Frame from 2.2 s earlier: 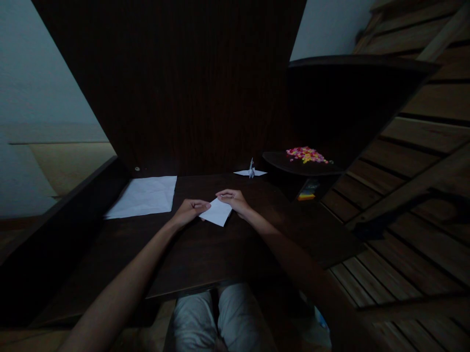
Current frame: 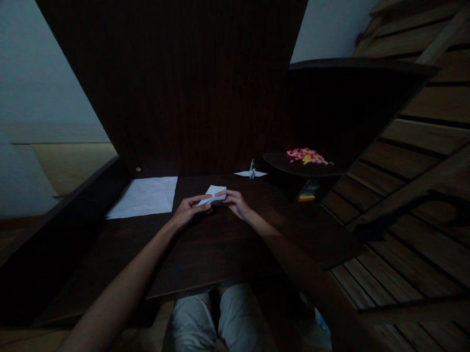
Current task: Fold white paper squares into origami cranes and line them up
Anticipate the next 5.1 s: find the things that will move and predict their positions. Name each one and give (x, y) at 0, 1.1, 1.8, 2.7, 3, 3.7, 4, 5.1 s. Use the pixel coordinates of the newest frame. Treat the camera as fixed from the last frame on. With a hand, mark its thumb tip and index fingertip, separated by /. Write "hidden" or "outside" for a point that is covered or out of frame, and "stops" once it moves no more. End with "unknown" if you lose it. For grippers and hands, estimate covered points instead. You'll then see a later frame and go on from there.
right hand: (224, 201)/(218, 196) (219, 196)/(221, 195) (219, 195)/(225, 182) (222, 190)/(228, 183) (223, 190)/(229, 183) (216, 199)/(221, 186) (218, 196)/(222, 185) (215, 198)/(217, 192)

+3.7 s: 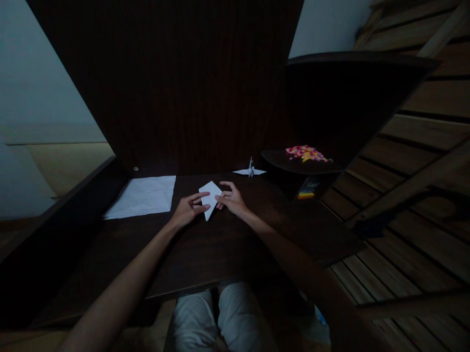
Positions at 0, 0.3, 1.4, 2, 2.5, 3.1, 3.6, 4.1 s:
partly folded white paper square: (210, 198) (211, 197) (210, 197) (213, 198) (211, 199) (211, 200) (210, 207) (210, 208)
left hand: (212, 207)/(210, 194) (212, 205)/(211, 198) (210, 205)/(208, 197) (210, 203)/(208, 196) (208, 203)/(205, 191) (208, 203)/(202, 188) (207, 198)/(204, 199) (200, 201)/(202, 200)
right hand: (215, 197)/(220, 185) (217, 194)/(221, 184) (214, 197)/(216, 191) (221, 194)/(219, 195) (218, 196)/(217, 187) (213, 198)/(214, 198) (212, 201)/(214, 202) (213, 201)/(216, 204)

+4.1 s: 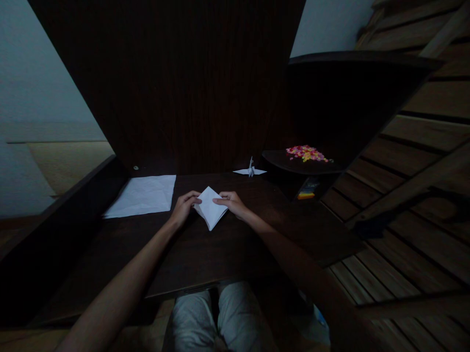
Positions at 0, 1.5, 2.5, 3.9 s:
left hand: (201, 201)/(202, 200) (205, 196)/(200, 199) (202, 207)/(205, 206) (201, 214)/(201, 211)
right hand: (213, 200)/(216, 203) (216, 196)/(221, 200) (217, 205)/(212, 205) (215, 216)/(211, 204)

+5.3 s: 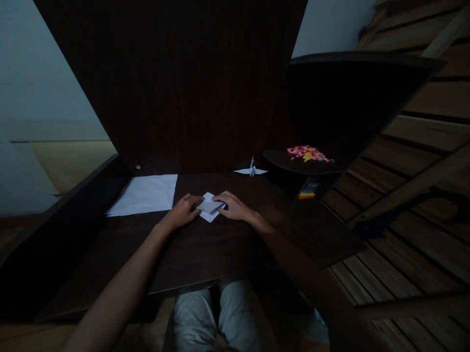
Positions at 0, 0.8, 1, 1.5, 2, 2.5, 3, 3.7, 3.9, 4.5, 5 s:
right hand: (218, 209)/(211, 202) (215, 205)/(212, 199) (214, 205)/(212, 196) (213, 206)/(208, 195) (212, 209)/(208, 204) (214, 207)/(209, 201) (212, 209)/(209, 202) (212, 210)/(209, 199) (212, 210)/(209, 199) (213, 210)/(208, 198) (211, 216)/(208, 198)

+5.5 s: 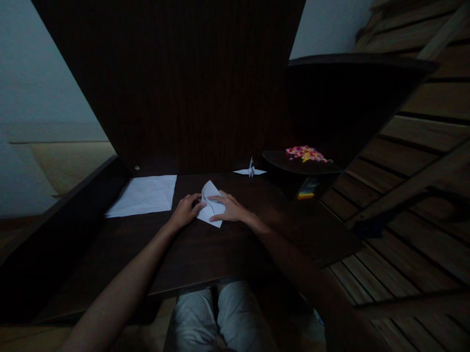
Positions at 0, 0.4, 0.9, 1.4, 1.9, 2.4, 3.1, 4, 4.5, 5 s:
left hand: (205, 204)/(204, 198) (204, 204)/(205, 196) (204, 204)/(205, 200) (206, 203)/(207, 204) (207, 203)/(205, 207) (206, 203)/(207, 204) (205, 206)/(207, 201) (207, 209)/(213, 203) stops
right hand: (210, 222)/(207, 198) (210, 222)/(208, 196) (211, 221)/(207, 198) (211, 221)/(204, 204) (211, 221)/(205, 194) (211, 221)/(207, 188) (211, 222)/(209, 185) (226, 198)/(218, 194) (220, 202)/(216, 199) (220, 201)/(217, 198)

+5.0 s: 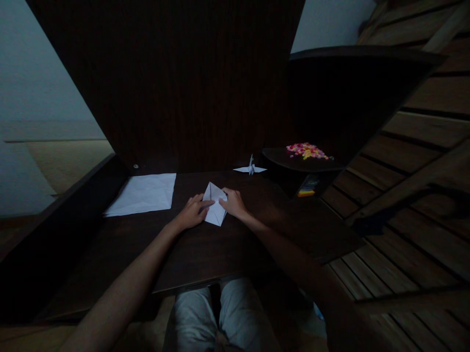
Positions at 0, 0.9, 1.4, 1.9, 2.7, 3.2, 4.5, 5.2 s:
left hand: (207, 209)/(215, 202) (207, 209)/(214, 202) (208, 208)/(214, 202) (209, 207)/(211, 205) (213, 213)/(211, 206) stops
right hand: (220, 199)/(217, 197) (224, 201)/(218, 195) (220, 202)/(217, 193) (218, 204)/(216, 195) (216, 204)/(215, 195) (217, 202)/(218, 198) (212, 202)/(211, 201) (211, 200)/(208, 201)

